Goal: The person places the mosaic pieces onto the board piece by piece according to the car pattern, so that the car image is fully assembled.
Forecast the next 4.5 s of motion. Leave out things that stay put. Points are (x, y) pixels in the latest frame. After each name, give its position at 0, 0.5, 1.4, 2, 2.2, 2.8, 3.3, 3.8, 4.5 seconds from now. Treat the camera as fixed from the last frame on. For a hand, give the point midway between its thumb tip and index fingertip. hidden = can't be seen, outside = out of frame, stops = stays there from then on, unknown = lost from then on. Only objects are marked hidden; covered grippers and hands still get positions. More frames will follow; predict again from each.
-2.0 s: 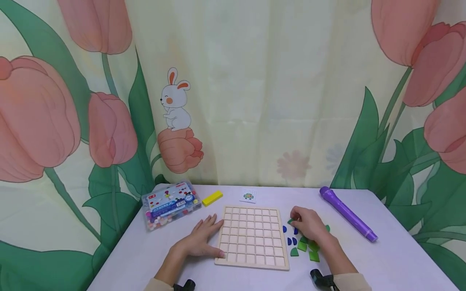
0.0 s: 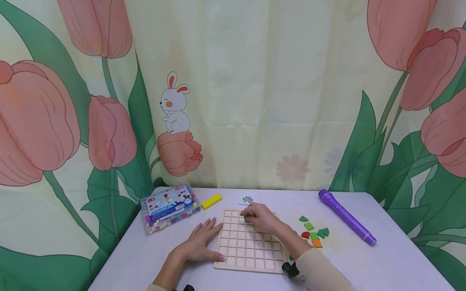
dark green quarter-circle tile: (247, 218) (243, 221) (242, 225) stops
right hand: (247, 219) (245, 222) (242, 225) (242, 229) (242, 229) (244, 227) (265, 216) (284, 210) (307, 219)

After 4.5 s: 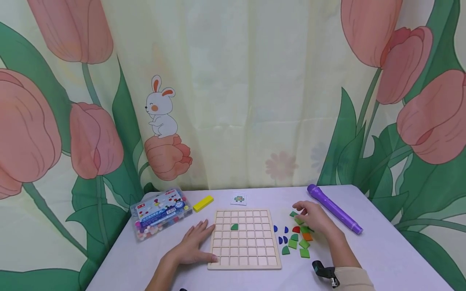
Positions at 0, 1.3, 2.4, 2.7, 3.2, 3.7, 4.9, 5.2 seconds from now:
light green square tile: (299, 220) (298, 220) (283, 209) (276, 210) (261, 218) (253, 220) (242, 226) (242, 226)
right hand: (297, 214) (299, 223) (284, 210) (276, 212) (262, 220) (252, 222) (243, 229) (243, 230)

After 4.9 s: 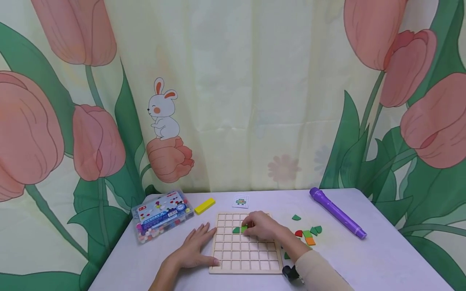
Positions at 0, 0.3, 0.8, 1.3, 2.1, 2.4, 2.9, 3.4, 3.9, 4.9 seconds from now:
right hand: (244, 232) (245, 233) (244, 233) (245, 234) (257, 219) (266, 215) (284, 209) (295, 212) (297, 218) (295, 222)

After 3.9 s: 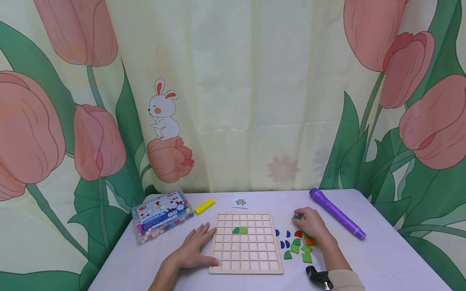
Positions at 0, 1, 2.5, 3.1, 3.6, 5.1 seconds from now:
dark green quarter-circle tile: (296, 217) (295, 220) (271, 209) (257, 220) (253, 225) (250, 230)
right hand: (296, 218) (294, 223) (273, 209) (258, 219) (253, 226) (251, 232)

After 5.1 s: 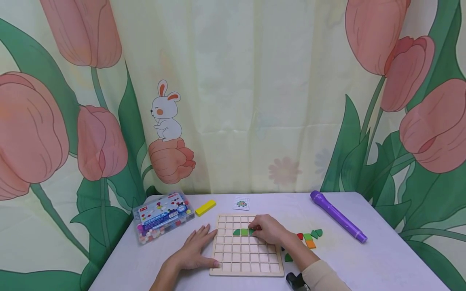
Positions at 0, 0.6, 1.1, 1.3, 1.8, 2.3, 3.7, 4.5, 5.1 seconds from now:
right hand: (252, 233) (252, 234) (264, 225) (270, 223) (282, 224) (288, 248) (291, 259) stops

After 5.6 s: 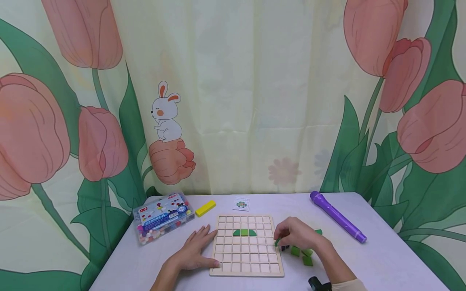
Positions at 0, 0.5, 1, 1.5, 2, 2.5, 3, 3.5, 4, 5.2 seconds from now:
dark green quarter-circle tile: (277, 242) (263, 232) (245, 232) (235, 235) (229, 238) stops
right hand: (279, 245) (266, 231) (248, 232) (238, 237) (232, 240) (230, 241) (229, 242) (229, 243) (230, 244) (263, 233)

